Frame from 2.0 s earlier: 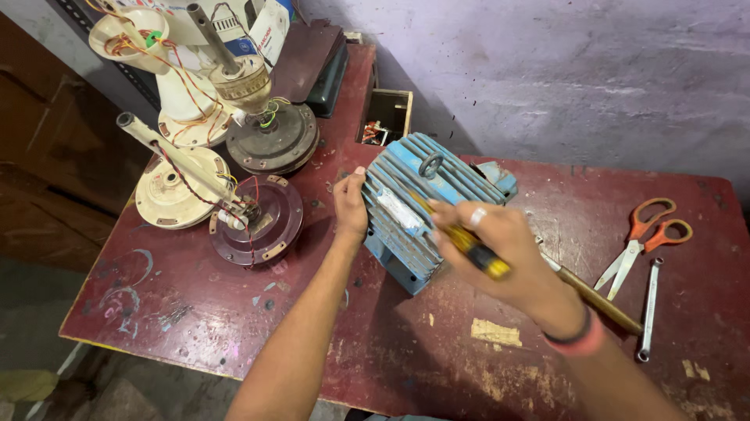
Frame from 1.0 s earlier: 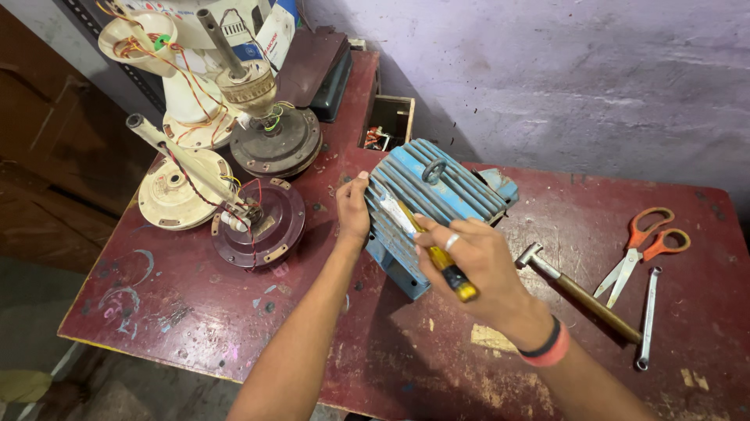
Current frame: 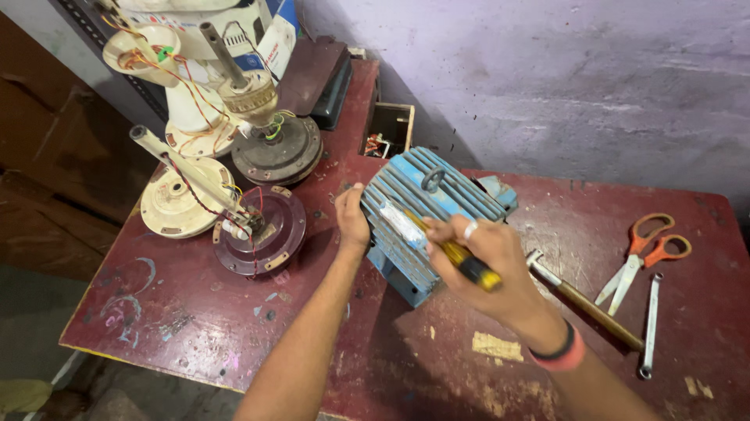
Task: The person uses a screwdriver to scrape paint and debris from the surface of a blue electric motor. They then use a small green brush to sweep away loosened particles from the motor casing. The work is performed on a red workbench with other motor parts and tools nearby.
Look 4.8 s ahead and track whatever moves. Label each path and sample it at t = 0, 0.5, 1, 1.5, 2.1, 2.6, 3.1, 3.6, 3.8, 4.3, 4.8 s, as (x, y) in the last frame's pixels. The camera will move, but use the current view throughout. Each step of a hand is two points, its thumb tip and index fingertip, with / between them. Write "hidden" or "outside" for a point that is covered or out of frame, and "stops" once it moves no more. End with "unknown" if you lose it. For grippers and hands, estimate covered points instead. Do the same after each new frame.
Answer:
yellow and black screwdriver: (452, 249) (454, 245) (438, 218) (477, 240) (418, 251) (431, 261) (425, 243) (416, 244) (473, 269) (492, 297) (435, 260)
left hand: (355, 187)/(362, 189) (358, 191)/(365, 191) (355, 189)/(364, 194) (358, 191)/(370, 200) (357, 188)/(368, 202) (356, 191)/(367, 197) (359, 191)/(369, 206) (354, 185)/(365, 210) (360, 202)/(358, 195) (439, 294)/(444, 258) (449, 251)/(443, 230)
right hand: (429, 242)/(444, 246) (432, 235)/(440, 233) (420, 215)/(423, 218) (448, 241)/(453, 228) (411, 255)/(403, 241) (418, 256)/(417, 245) (412, 250)/(408, 231) (405, 248)/(403, 227) (453, 275)/(449, 254) (482, 305)/(476, 278) (436, 286)/(442, 264)

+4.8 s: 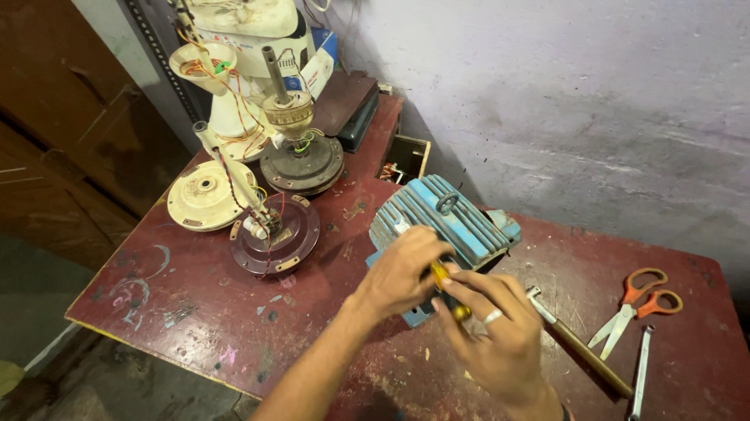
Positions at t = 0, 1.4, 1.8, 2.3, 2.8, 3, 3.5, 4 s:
yellow and black screwdriver: (441, 278) (435, 268) (450, 274) (445, 248) (446, 243) (457, 275) (448, 240) (463, 256)
left hand: (453, 272)/(449, 252) (467, 273)/(445, 274) (466, 284)/(443, 274) (470, 272)/(453, 261) (475, 269)/(450, 260) (475, 287)/(462, 274) (486, 248)/(464, 251) (493, 249)/(472, 260)
right hand: (439, 302)/(448, 281) (441, 168)/(444, 186) (433, 172)/(437, 186) (436, 176)/(441, 188) stops

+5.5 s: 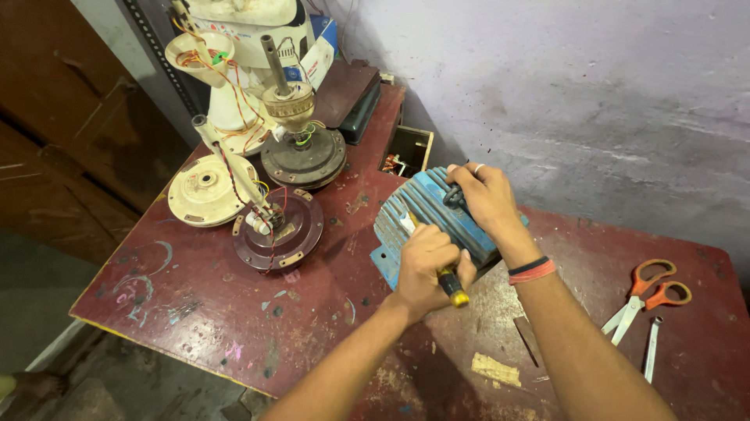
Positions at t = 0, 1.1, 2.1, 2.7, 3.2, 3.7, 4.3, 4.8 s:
yellow and black screwdriver: (437, 261) (446, 273) (448, 261) (450, 238) (465, 237) (485, 230) (496, 254) (496, 259)
left hand: (470, 259)/(448, 273) (463, 298)/(458, 287) (466, 275)/(449, 265) (462, 257)/(454, 248) (479, 251)/(481, 212) (439, 229)/(403, 186) (391, 205)/(401, 193) (390, 207)/(400, 197)
right hand: (454, 169)/(451, 183) (453, 168)/(450, 182) (454, 170)/(452, 183) (477, 186)/(474, 173) (484, 266)/(494, 244) (521, 241)/(520, 224) (478, 251)/(485, 245) (479, 251)/(487, 250)

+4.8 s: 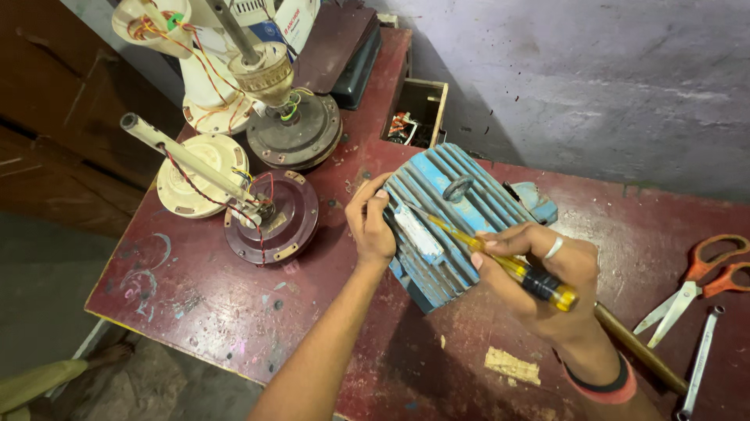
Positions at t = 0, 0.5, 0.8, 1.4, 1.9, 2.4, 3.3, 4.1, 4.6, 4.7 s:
yellow and black screwdriver: (504, 262) (511, 268) (513, 277) (495, 266) (483, 273) (447, 265) (430, 296) (454, 283) (529, 338) (553, 363)
right hand: (483, 251)/(493, 251) (487, 260)/(500, 261) (485, 268)/(497, 265) (473, 259)/(484, 257) (459, 265)/(470, 262) (434, 270)/(447, 262) (426, 304)/(423, 299) (440, 282)/(446, 281) (506, 329)/(518, 328) (522, 347)/(537, 352)

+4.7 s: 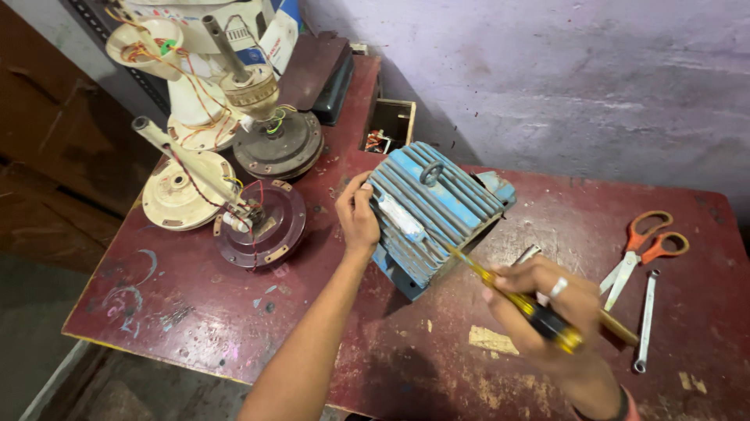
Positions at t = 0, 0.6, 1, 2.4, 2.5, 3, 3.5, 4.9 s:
yellow and black screwdriver: (516, 298) (556, 331) (555, 344) (535, 348) (538, 332) (535, 332) (549, 337) (526, 338)
right hand: (490, 290)/(502, 292) (532, 327)/(541, 321) (528, 337)/(546, 328) (504, 325)/(519, 331) (508, 321)/(521, 322) (509, 324)/(524, 326) (515, 324)/(530, 326) (505, 327)/(514, 332)

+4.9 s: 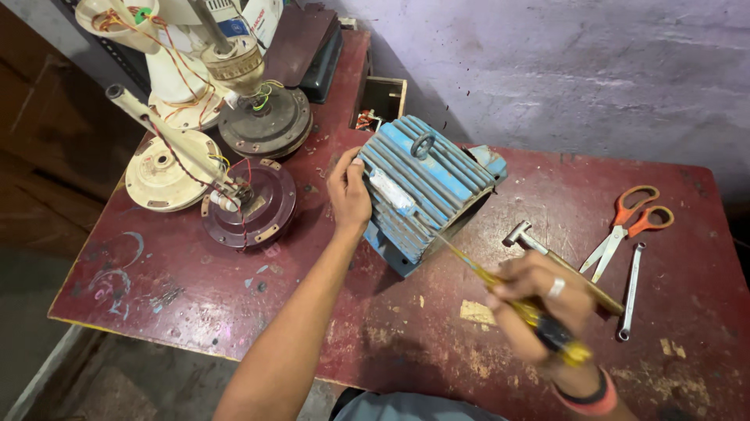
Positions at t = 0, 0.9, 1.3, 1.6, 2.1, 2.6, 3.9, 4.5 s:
yellow and black screwdriver: (516, 302) (577, 292) (536, 299) (507, 297) (504, 312) (475, 317) (484, 323) (536, 299)
right hand: (494, 292)/(504, 296) (571, 295)/(577, 295) (506, 293)/(506, 285) (483, 289)/(480, 280) (479, 292)/(475, 287) (455, 306)/(458, 297) (459, 303)/(459, 296) (504, 279)/(498, 276)

